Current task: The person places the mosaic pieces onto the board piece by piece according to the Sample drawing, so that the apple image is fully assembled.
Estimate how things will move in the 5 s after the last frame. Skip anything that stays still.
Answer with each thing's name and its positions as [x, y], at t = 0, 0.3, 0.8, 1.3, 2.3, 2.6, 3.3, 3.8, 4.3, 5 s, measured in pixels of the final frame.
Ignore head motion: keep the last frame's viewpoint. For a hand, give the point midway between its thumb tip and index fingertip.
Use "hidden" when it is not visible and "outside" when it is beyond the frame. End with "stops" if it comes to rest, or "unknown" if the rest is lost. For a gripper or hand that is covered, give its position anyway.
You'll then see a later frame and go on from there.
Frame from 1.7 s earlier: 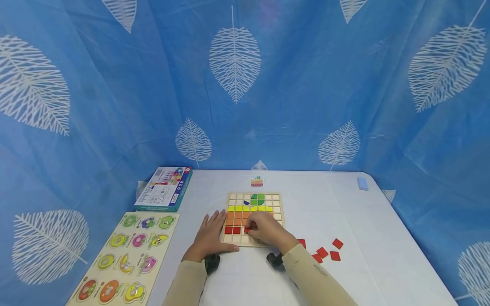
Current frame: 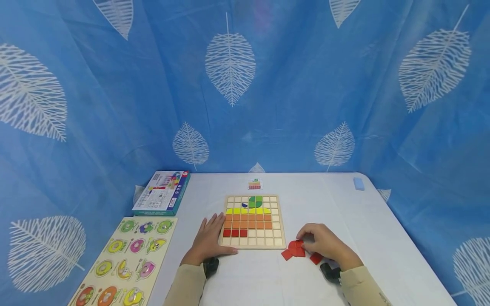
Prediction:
red square tile: [299, 244] [299, 243] [297, 238] [270, 233] [252, 233] stops
red square tile: [300, 252] [300, 252] [300, 252] [300, 252] [300, 252] [300, 252] [301, 254] [300, 250] [282, 236] [260, 232]
right hand: [303, 245] [301, 244] [299, 240] [272, 235] [261, 233] [289, 235] [302, 258] [301, 251] [283, 238] [261, 236]

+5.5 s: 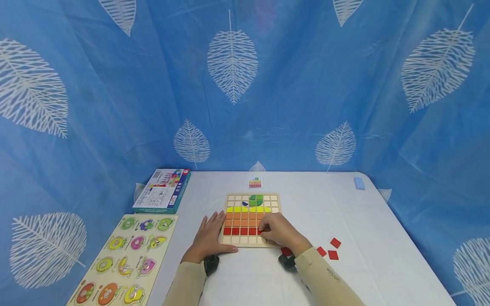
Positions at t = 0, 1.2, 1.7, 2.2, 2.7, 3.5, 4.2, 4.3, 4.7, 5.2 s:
red square tile: [286, 251] [286, 251] [286, 251] [284, 249] [285, 250] [279, 241] [269, 230] stops
right hand: [261, 235] [292, 252] [290, 255] [290, 252] [287, 254] [281, 244] [272, 233] [272, 234] [274, 235] [289, 232]

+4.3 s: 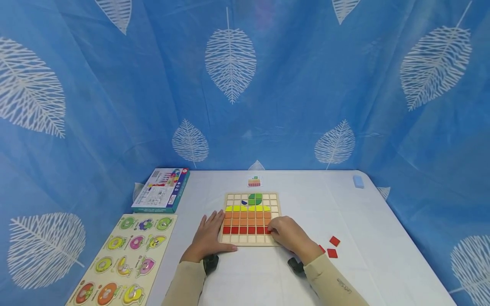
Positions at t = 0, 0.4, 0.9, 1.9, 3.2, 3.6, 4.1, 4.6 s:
red quarter-circle tile: [291, 243] [291, 243] [291, 243] [292, 241] [252, 232] [230, 236] stops
right hand: [271, 233] [273, 234] [288, 230] [289, 246] [253, 235] [231, 240] [225, 241] [226, 241]

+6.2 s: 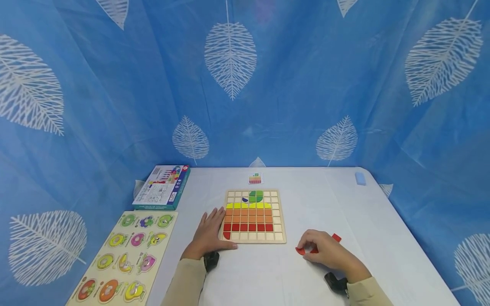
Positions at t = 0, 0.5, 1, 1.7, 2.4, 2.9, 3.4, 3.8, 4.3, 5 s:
red square tile: [315, 252] [316, 252] [314, 254] [305, 247] [259, 234] [236, 235] stops
right hand: [302, 255] [310, 255] [315, 257] [306, 249] [260, 237] [236, 240] [235, 241] [251, 233] [307, 226] [339, 243]

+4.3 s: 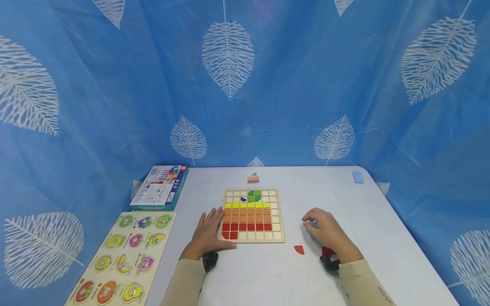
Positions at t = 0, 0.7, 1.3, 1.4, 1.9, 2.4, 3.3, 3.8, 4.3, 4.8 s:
red square tile: [335, 237] [336, 238] [318, 233] [313, 232] [277, 225] [246, 233] [242, 235] stops
right hand: [306, 225] [337, 241] [320, 236] [314, 235] [280, 229] [248, 236] [243, 240] [263, 231] [316, 230] [332, 256]

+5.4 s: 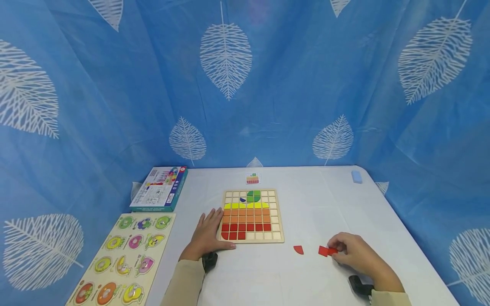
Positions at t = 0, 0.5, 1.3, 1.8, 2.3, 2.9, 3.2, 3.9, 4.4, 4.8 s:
red square tile: [332, 251] [318, 245] [266, 233] [250, 235] stops
red square tile: [323, 251] [323, 251] [323, 251] [323, 251] [323, 251] [322, 251] [321, 252] [309, 244] [284, 233] [266, 231]
right hand: [333, 254] [319, 248] [267, 237] [251, 238] [258, 234] [310, 244] [322, 256] [312, 248] [287, 236] [267, 234]

